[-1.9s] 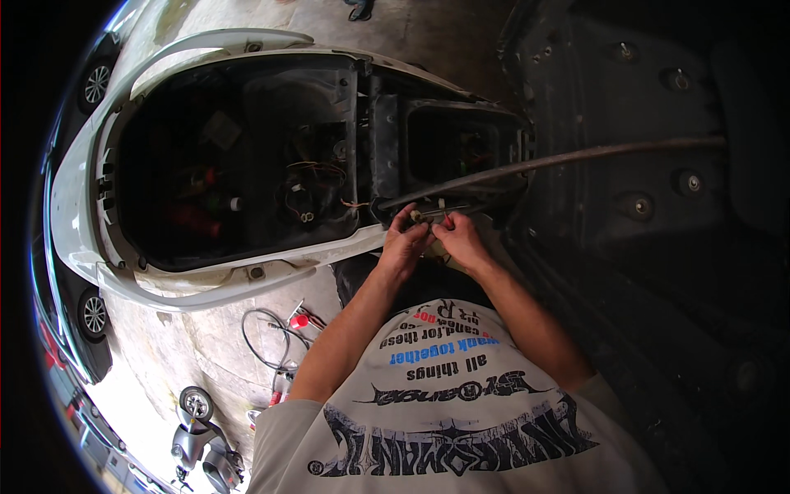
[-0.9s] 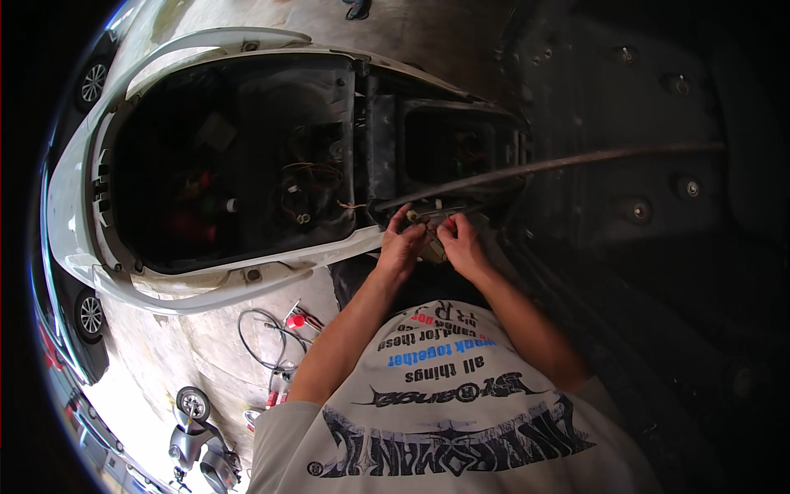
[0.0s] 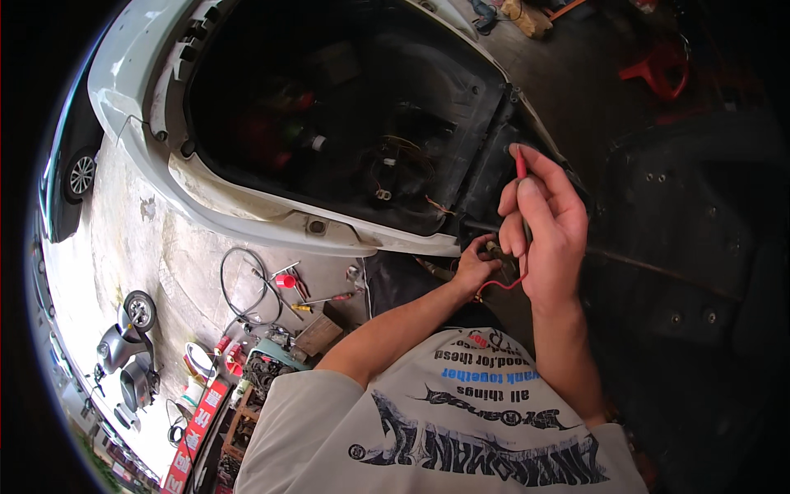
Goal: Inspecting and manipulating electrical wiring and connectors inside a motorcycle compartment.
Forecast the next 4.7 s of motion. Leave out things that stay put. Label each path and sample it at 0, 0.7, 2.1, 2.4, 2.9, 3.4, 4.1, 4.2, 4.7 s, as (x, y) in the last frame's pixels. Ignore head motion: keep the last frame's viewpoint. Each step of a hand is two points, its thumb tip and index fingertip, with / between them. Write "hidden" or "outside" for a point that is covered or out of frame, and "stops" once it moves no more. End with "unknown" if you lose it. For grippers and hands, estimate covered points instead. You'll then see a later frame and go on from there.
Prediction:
red and black test leads: (518, 277) (483, 226) (479, 233) stops
right hand: (529, 182)/(515, 153) (418, 163)/(412, 156) (409, 166)/(400, 156) stops

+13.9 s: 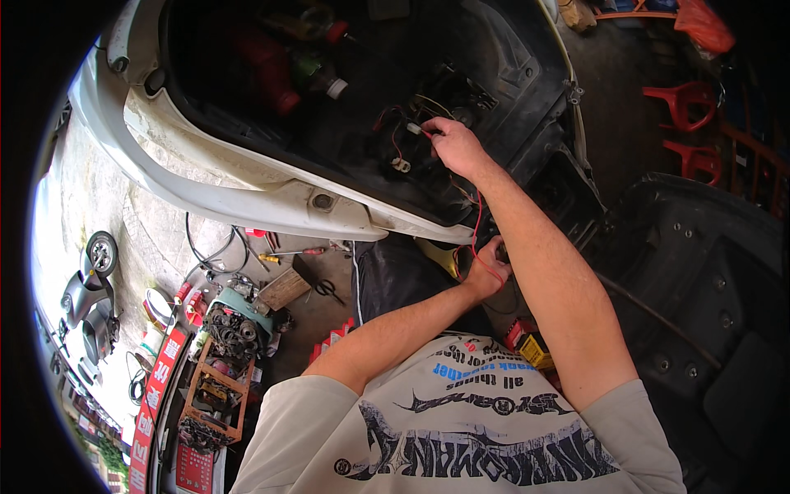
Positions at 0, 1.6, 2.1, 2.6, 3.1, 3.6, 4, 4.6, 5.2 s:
small fuel pump assembly: (502, 252) (501, 252) (496, 253) (500, 250) (500, 248) (501, 247) (495, 246) (490, 242) (488, 242)
red and black test leads: (478, 217) (478, 218) (472, 249) (507, 297) (484, 294) (485, 299) (496, 275) (494, 263) (491, 268)
left hand: (518, 263)/(512, 237) (518, 263)/(512, 236) (510, 266)/(509, 237) (504, 267)/(503, 236) (501, 263)/(499, 232) (498, 258)/(497, 233) (495, 254)/(495, 232) stops
right hand: (435, 139)/(424, 130) (435, 140)/(424, 131) (502, 192)/(489, 180) (529, 297)/(529, 290) (503, 279)/(506, 277) (503, 284)/(503, 284) (509, 248)/(509, 246) (497, 232)/(499, 234) (495, 241)/(499, 238)

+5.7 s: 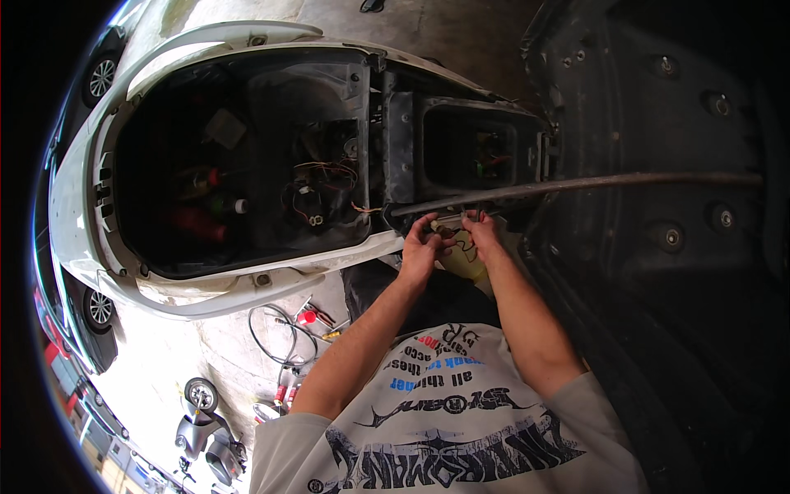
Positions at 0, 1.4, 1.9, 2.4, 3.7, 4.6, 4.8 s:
red and black test leads: (464, 247) (460, 242) (461, 241) (460, 241) (461, 245) (451, 235) (447, 232)
left hand: (439, 238)/(435, 217) (438, 234)/(432, 215) (438, 233)/(431, 214) (437, 231)/(431, 212) (436, 230)/(431, 213) (433, 223)/(429, 209) (433, 223)/(428, 208)
right hand: (463, 218)/(465, 214) (460, 208)/(460, 210) (460, 208)/(459, 210) (459, 208)/(459, 210) (462, 213)/(459, 209) (453, 243)/(456, 232) (450, 234)/(453, 226)

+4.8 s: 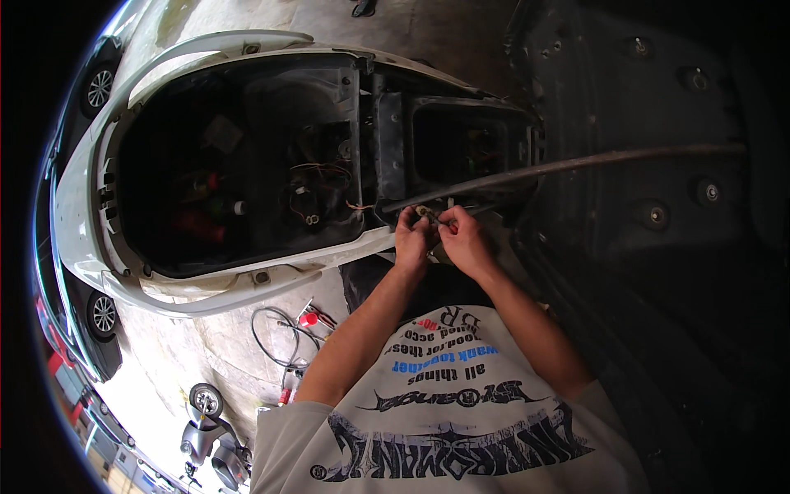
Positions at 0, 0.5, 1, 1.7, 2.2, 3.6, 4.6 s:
small fuel pump assembly: (431, 219) (429, 219) (429, 218) (429, 216) (432, 215) (446, 209) (446, 217)
red and black test leads: (439, 226) (437, 224) (437, 224) (436, 225) (442, 228) (437, 220) (396, 191)
left hand: (426, 218)/(421, 203) (427, 219)/(420, 204) (428, 221)/(424, 204) (432, 221)/(422, 205) (434, 219)/(424, 203) (455, 214)/(445, 201) (459, 217)/(445, 199)

